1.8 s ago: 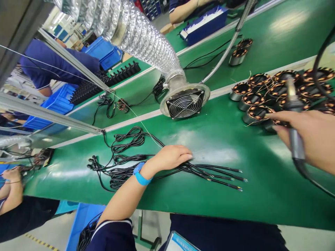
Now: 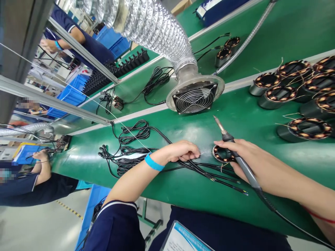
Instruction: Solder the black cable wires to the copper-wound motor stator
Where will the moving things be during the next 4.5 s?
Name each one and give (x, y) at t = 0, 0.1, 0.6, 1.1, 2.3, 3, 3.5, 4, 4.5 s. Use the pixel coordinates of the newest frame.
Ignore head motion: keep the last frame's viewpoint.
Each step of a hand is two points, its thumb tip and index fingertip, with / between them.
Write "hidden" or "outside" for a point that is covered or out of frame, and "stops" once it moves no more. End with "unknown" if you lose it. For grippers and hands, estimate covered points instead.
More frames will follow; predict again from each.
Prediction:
copper-wound motor stator: (223, 153) (224, 153) (225, 153) (225, 147) (225, 145) (232, 141) (229, 140) stops
soldering iron: (237, 153) (237, 153) (238, 153) (239, 145) (239, 145) (249, 141) (272, 146) (319, 156) (251, 148)
thin silver solder wire: (99, 106) (98, 105) (99, 108) (110, 98) (115, 105) (110, 102) (123, 102) (121, 102) (115, 105)
left hand: (198, 155)/(197, 156) (198, 154)/(198, 155) (199, 153)/(199, 153) (210, 139)/(210, 138) (221, 152)/(215, 157) (207, 152)/(207, 153) (201, 165)/(199, 167) (212, 151)/(211, 153) (211, 154)/(210, 156)
right hand: (231, 158)/(215, 145) (229, 158)/(216, 146) (229, 158)/(218, 146) (222, 151)/(221, 139) (222, 148)/(221, 136) (231, 146)/(227, 130) unknown

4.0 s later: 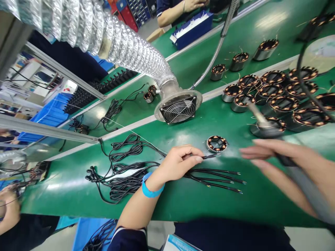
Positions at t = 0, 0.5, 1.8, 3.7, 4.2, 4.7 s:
soldering iron: (283, 150) (234, 151) (245, 163) (241, 163) (233, 149) (227, 146)
thin silver solder wire: (110, 120) (105, 123) (118, 129) (130, 131) (126, 130) (122, 128)
left hand: (204, 157)/(203, 159) (203, 160)/(203, 161) (200, 146)/(196, 150) (199, 143)/(197, 149) stops
right hand: (243, 158)/(236, 141) (213, 153)/(211, 137) (236, 162)/(239, 161) (231, 167)/(233, 167) (217, 147)/(211, 131) (211, 147)/(210, 131)

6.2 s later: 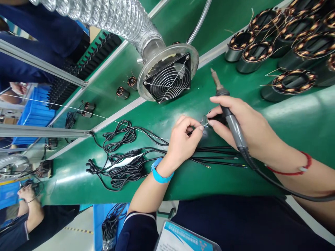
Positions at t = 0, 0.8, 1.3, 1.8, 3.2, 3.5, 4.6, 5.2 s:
black power cable: (121, 135) (129, 133) (129, 133) (128, 134) (126, 135) (128, 136) (133, 134) (132, 134)
soldering iron: (229, 114) (262, 146) (258, 147) (256, 127) (239, 125) (252, 119) (264, 151) (267, 149)
thin silver solder wire: (99, 116) (114, 121) (116, 122) (113, 121) (109, 122) (112, 121) (124, 125) (124, 124)
left hand: (201, 126)/(200, 131) (204, 125)/(202, 131) (204, 124)/(202, 130) (204, 125)/(202, 130) (203, 127)/(205, 130) (206, 126)/(207, 129) stops
right hand: (213, 120)/(207, 100) (249, 149)/(244, 146) (251, 149)/(244, 143) (229, 125)/(221, 105) (223, 124)/(210, 110) (228, 121)/(223, 99) (253, 156)/(245, 153) (251, 154)/(246, 153)

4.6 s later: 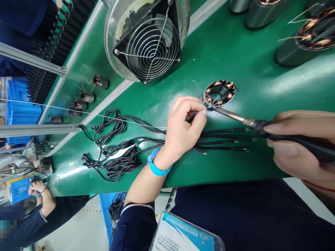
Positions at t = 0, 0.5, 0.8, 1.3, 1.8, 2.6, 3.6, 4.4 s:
black power cable: (111, 125) (112, 126) (111, 126) (108, 126) (105, 124) (106, 119) (105, 120) (102, 121)
copper-wound motor stator: (219, 94) (219, 94) (219, 94) (218, 94) (215, 95) (221, 103) (222, 102) (218, 104)
soldering iron: (275, 132) (280, 130) (274, 117) (253, 85) (234, 89) (236, 95) (242, 92) (233, 98)
thin silver solder wire: (97, 115) (98, 113) (97, 114) (88, 111) (81, 112) (72, 111) (65, 105) (61, 105)
left hand: (203, 109)/(204, 111) (204, 108)/(204, 110) (203, 108)/(204, 110) (203, 108)/(204, 111) (206, 113)/(197, 110) (204, 105)/(194, 111) (215, 103)/(202, 108) (211, 101)/(201, 110)
right hand: (260, 140)/(248, 137) (256, 137)/(250, 137) (248, 126)/(240, 109) (223, 99)/(210, 70) (215, 105)/(201, 80) (216, 108)/(205, 87) (218, 104)/(210, 82) (212, 105)/(205, 87)

